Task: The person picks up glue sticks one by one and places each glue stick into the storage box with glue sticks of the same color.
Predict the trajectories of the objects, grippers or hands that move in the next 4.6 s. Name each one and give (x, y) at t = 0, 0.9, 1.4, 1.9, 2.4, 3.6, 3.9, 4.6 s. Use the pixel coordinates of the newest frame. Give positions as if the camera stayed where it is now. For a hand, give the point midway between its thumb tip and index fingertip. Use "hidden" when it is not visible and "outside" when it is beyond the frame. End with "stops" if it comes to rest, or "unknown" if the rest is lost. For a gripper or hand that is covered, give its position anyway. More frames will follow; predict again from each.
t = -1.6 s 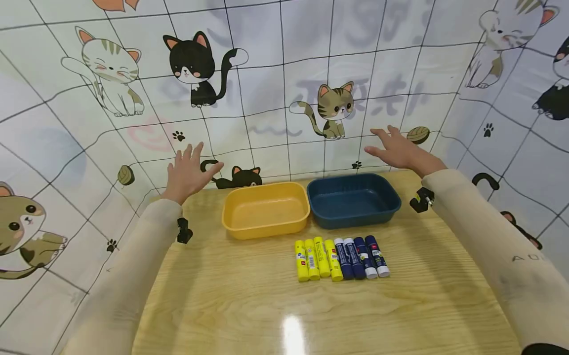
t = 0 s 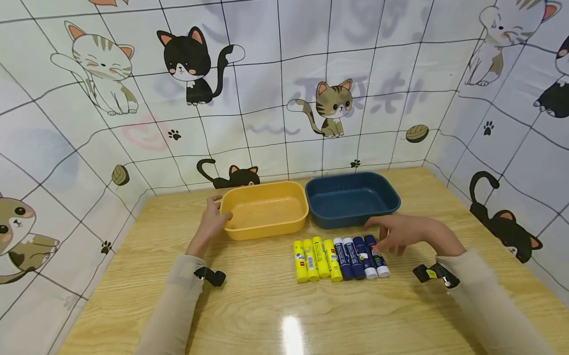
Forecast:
dark blue glue stick: (377, 256) (379, 256) (383, 253) (388, 241) (386, 229) (368, 187) (366, 181) (374, 183)
right hand: (371, 241) (374, 251) (378, 248) (381, 236) (379, 223) (360, 180) (359, 175) (369, 178)

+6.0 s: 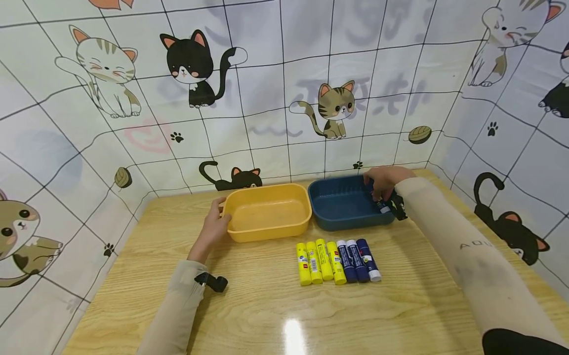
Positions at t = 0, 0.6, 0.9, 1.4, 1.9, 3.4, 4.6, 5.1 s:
right hand: (373, 191) (374, 194) (375, 193) (375, 193) (374, 194) (359, 201) (358, 245) (361, 249)

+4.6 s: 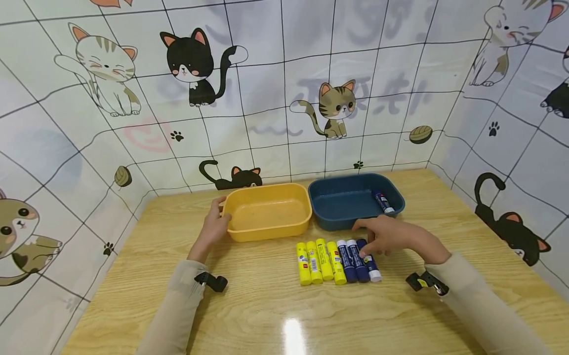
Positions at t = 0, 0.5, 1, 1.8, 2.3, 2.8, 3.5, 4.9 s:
dark blue glue stick: (370, 261) (370, 261) (370, 261) (372, 259) (372, 256) (372, 253) (368, 246) (362, 224)
right hand: (358, 245) (361, 249) (362, 251) (367, 254) (369, 251) (368, 248) (364, 240) (357, 219)

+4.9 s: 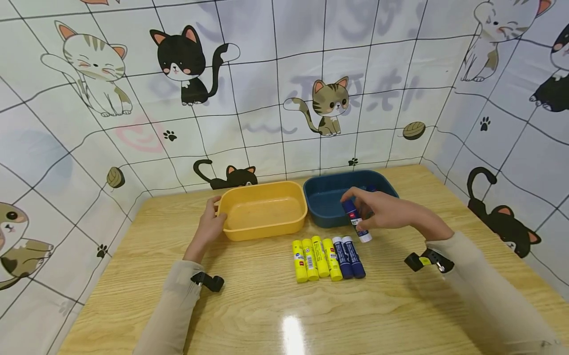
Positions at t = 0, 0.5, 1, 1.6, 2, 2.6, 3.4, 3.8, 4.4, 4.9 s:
dark blue glue stick: (357, 221) (356, 200) (354, 185) (361, 184) (365, 190) (368, 196) stops
right hand: (352, 216) (351, 195) (350, 180) (357, 177) (361, 182) (362, 188) (365, 189) (366, 189) (364, 187) (357, 190)

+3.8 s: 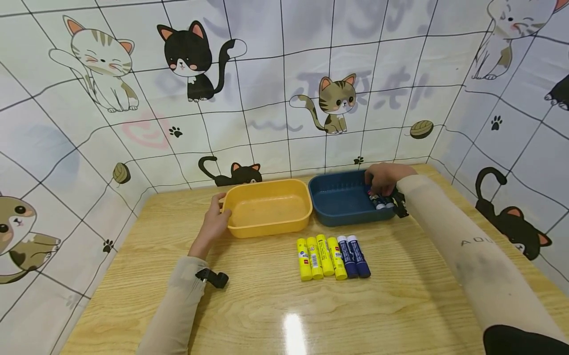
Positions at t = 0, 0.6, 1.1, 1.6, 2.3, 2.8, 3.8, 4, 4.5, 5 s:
right hand: (372, 188) (370, 186) (363, 189) (359, 216) (353, 239) (356, 246) (354, 250) (356, 250) (362, 250) (362, 252)

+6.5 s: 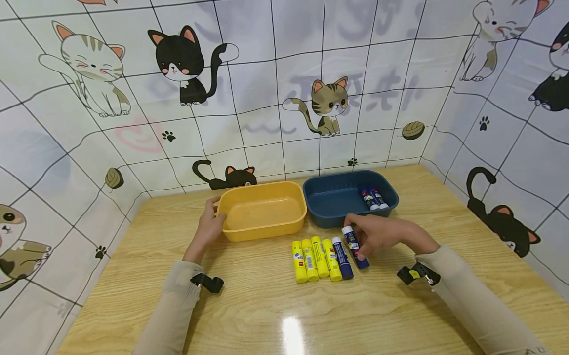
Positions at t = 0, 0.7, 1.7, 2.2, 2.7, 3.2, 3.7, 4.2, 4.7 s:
dark blue glue stick: (356, 248) (352, 239) (350, 221) (352, 206) (354, 186) (356, 183) (358, 190) (359, 194) (360, 198)
right hand: (355, 245) (351, 237) (349, 218) (351, 202) (352, 182) (352, 177) (355, 183) (355, 185) (357, 192)

